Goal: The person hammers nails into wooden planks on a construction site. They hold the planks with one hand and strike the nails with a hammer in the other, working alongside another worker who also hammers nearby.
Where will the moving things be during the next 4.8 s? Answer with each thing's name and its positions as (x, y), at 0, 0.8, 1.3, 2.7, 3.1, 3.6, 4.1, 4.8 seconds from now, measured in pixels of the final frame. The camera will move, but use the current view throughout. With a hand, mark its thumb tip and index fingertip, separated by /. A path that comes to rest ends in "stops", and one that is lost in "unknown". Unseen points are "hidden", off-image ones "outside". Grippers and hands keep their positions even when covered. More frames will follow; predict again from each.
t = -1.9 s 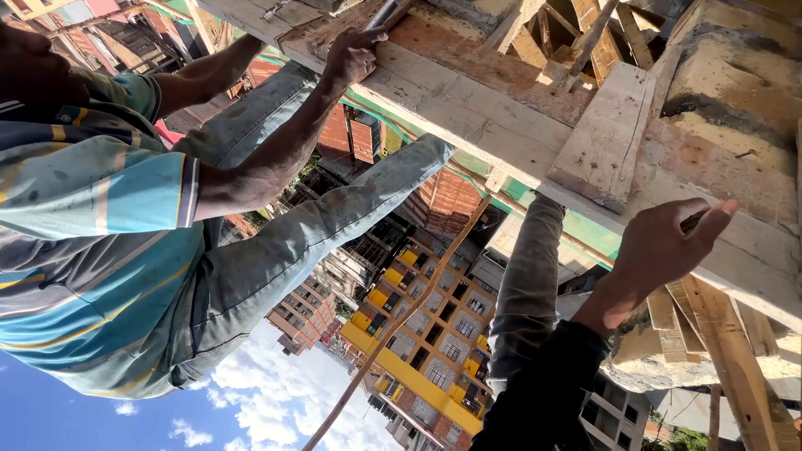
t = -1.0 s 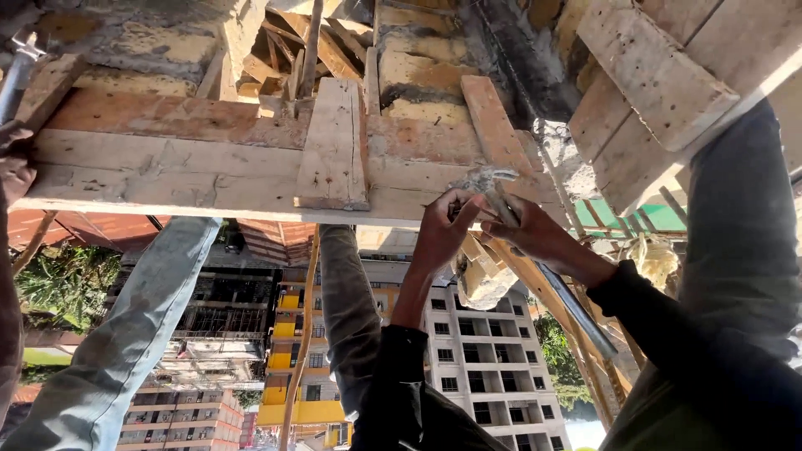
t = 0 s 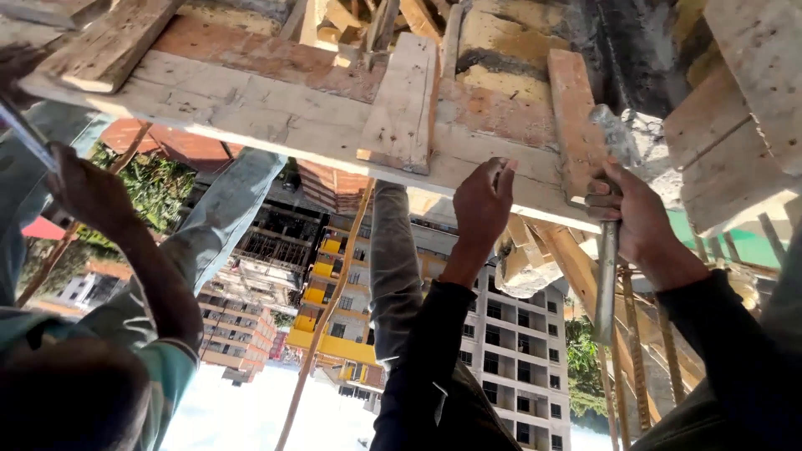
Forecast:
claw hammer with metal pipe handle: (610, 219) (628, 195) (656, 195) (674, 187) (674, 191) (671, 187) (666, 187) (658, 185)
left hand: (510, 168)/(509, 169) (406, 312)/(408, 306) (410, 298)/(413, 299) (406, 294)/(407, 294) stops
right hand: (604, 163)/(599, 177) (622, 144)/(630, 155) (656, 133)/(658, 143) (678, 122)/(680, 133) (679, 124)/(685, 133) (680, 122)/(674, 132) (672, 122)/(674, 133) (666, 120)/(662, 131)

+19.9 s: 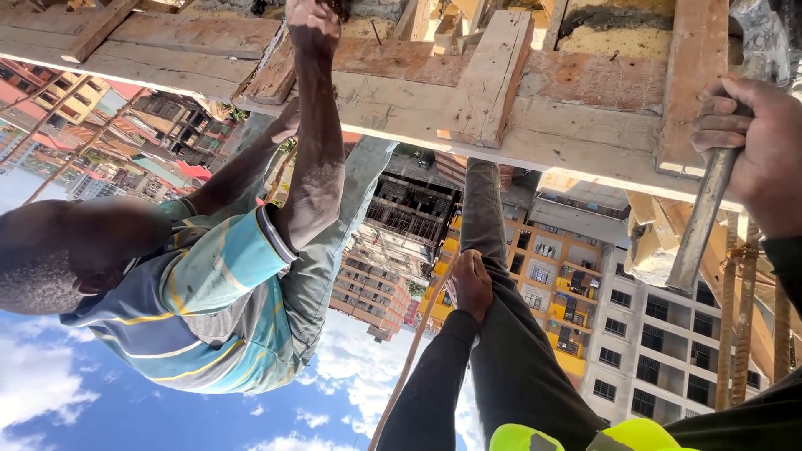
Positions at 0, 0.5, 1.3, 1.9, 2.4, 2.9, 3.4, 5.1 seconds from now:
claw hammer with metal pipe handle: (723, 148) (725, 147) (726, 148) (726, 149) (724, 150) (723, 148) (724, 148) (714, 166)

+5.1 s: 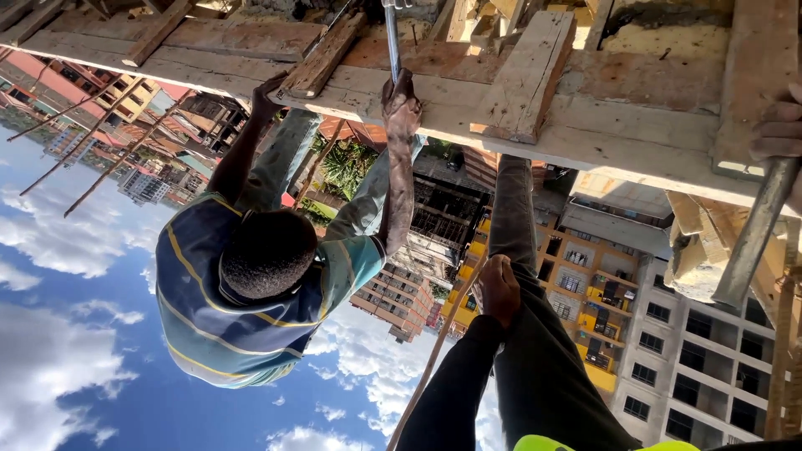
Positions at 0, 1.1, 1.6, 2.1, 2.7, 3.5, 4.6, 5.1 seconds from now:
claw hammer with metal pipe handle: (779, 175) (795, 160) (795, 159) outside stops
right hand: (792, 86)/(787, 96) (801, 88)/(791, 95) (801, 86)/(798, 96) outside outside outside outside outside

